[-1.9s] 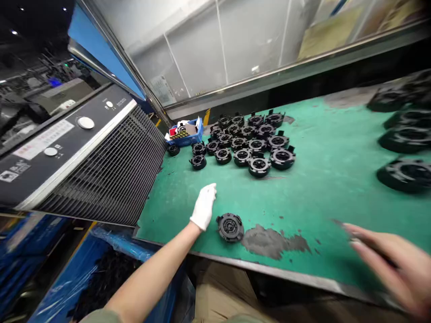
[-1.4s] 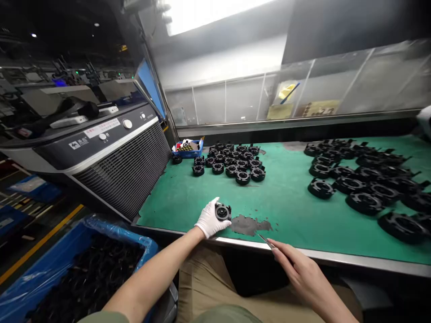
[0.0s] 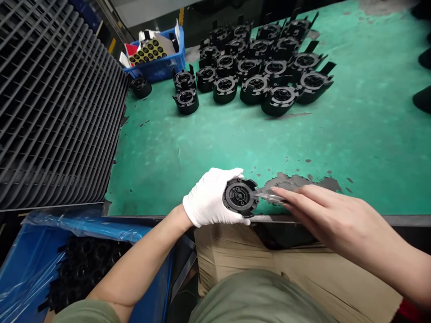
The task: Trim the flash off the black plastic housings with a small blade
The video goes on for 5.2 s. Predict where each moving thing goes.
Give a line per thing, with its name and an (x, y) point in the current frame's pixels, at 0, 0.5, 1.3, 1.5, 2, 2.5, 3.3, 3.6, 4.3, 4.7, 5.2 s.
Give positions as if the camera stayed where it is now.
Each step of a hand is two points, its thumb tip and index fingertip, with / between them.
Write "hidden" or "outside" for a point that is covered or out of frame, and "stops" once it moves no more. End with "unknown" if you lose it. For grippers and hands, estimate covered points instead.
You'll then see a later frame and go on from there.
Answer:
round black plastic housing: (240, 196) (241, 196) (248, 198) (249, 201) (249, 201) (249, 201) (249, 201) (249, 200) (249, 200) (248, 201) (243, 196)
small metal trimming knife: (271, 197) (267, 191) (282, 188) (273, 193) (274, 199) (273, 199) (274, 199) (274, 199) (272, 198) (272, 196) (276, 205)
left hand: (255, 228)/(243, 175) (259, 227)/(243, 191) (257, 225)/(252, 171) (255, 224)/(257, 173) (260, 234)/(256, 174) (260, 234)/(256, 175) (259, 234)/(256, 176) (261, 233)/(256, 177) (260, 234)/(256, 177) (261, 236)/(254, 180) (262, 232)/(240, 182)
right hand: (293, 205)/(270, 191) (294, 193)/(267, 188) (299, 196)/(280, 182) (296, 195)/(272, 186) (314, 209)/(282, 193) (326, 206)/(282, 192) (324, 202)/(283, 193) (328, 207)/(282, 192) (326, 204)/(280, 190) (313, 197)/(276, 192) (300, 215)/(281, 198)

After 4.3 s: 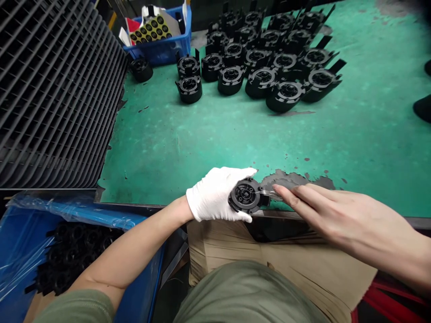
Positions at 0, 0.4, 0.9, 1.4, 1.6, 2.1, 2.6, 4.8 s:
small metal trimming knife: (270, 193) (270, 192) (273, 200) (263, 199) (265, 199) (263, 199) (262, 196) (266, 193)
left hand: (254, 227)/(256, 172) (255, 229)/(253, 175) (257, 226)/(239, 177) (257, 226)/(242, 177) (261, 226)/(244, 181) (263, 228)/(245, 186) (260, 225)/(243, 178) (253, 221)/(254, 172)
right hand: (322, 202)/(279, 186) (309, 194)/(275, 187) (296, 211)/(279, 193) (297, 209)/(271, 196) (301, 208)/(273, 195) (298, 208)/(272, 195) (296, 207)/(273, 194) (296, 184)/(267, 189)

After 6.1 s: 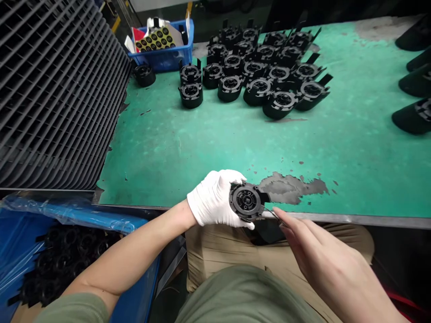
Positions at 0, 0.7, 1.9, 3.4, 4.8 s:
small metal trimming knife: (272, 213) (265, 207) (269, 199) (262, 200) (270, 188)
left hand: (255, 233)/(241, 185) (260, 227)/(245, 193) (235, 211)/(253, 173) (246, 219)/(256, 174) (245, 225)/(248, 176)
right hand: (288, 234)/(274, 210) (291, 226)/(273, 206) (289, 209)/(273, 194) (307, 214)/(263, 194) (291, 195)/(269, 186)

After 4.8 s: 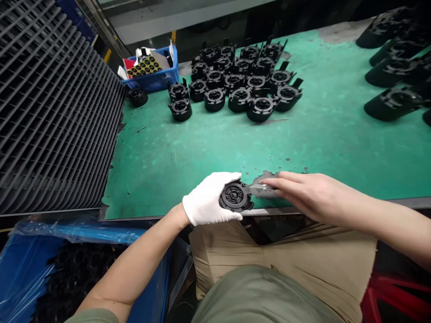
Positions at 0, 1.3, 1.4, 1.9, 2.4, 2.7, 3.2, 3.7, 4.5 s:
round black plastic housing: (235, 196) (240, 194) (240, 194) (240, 193) (241, 193) (244, 201) stops
small metal trimming knife: (261, 187) (261, 187) (259, 186) (256, 187) (257, 188) (268, 199) (263, 206) (261, 200) (272, 193)
left hand: (243, 224)/(240, 178) (263, 215)/(237, 192) (263, 214)/(238, 192) (263, 212)/(238, 193) (258, 214)/(240, 181) (257, 231)/(240, 184) (263, 232)/(247, 185) (262, 232)/(248, 184) (250, 228)/(247, 180)
right hand: (280, 191)/(259, 185) (282, 191)/(261, 183) (284, 190)/(262, 184) (291, 189)/(264, 183) (286, 184)/(262, 184) (287, 210)/(276, 196) (296, 212)/(271, 203) (293, 207)/(270, 199) (293, 203)/(272, 190)

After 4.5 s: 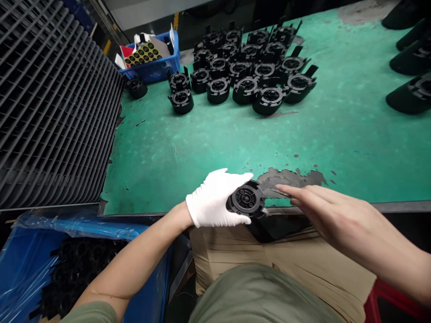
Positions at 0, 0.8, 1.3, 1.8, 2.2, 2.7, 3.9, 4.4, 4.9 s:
round black plastic housing: (246, 198) (243, 197) (244, 197) (244, 197) (244, 197) (243, 196) (239, 191) stops
small metal trimming knife: (278, 192) (262, 195) (261, 196) (262, 196) (260, 196) (260, 195) (264, 192) (260, 195) (259, 192)
left hand: (253, 229)/(251, 178) (252, 228)/(247, 182) (252, 227)/(249, 182) (251, 228)/(248, 182) (251, 227)/(247, 181) (251, 226)/(249, 181) (251, 220)/(233, 174) (261, 221)/(244, 194) (254, 222)/(244, 184)
right hand: (301, 203)/(278, 189) (299, 196)/(267, 191) (299, 196)/(266, 191) (304, 199)/(269, 190) (304, 200)/(268, 189) (283, 193)/(265, 192) (282, 200)/(270, 187) (301, 213)/(271, 189) (294, 203)/(267, 189)

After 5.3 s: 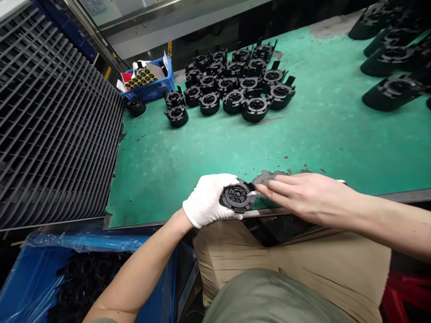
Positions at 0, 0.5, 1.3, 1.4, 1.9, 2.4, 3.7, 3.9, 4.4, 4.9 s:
small metal trimming knife: (254, 193) (256, 194) (261, 196) (259, 195) (257, 199) (254, 201) (255, 199) (255, 198) (284, 192) (295, 232)
left hand: (252, 223)/(243, 188) (253, 222)/(241, 193) (253, 225)/(228, 190) (253, 222)/(235, 184) (257, 225)/(242, 184) (258, 220)/(244, 188) (255, 220)/(244, 184) (255, 220)/(244, 181) (259, 221)/(243, 178) (257, 221)/(241, 181)
right hand: (280, 190)/(257, 187) (293, 207)/(264, 193) (275, 206)/(264, 194) (280, 203)/(265, 191) (282, 209)/(262, 194) (284, 211)/(263, 198) (285, 206)/(264, 196) (284, 204)/(264, 197) (290, 203)/(280, 195) (293, 237)/(285, 238)

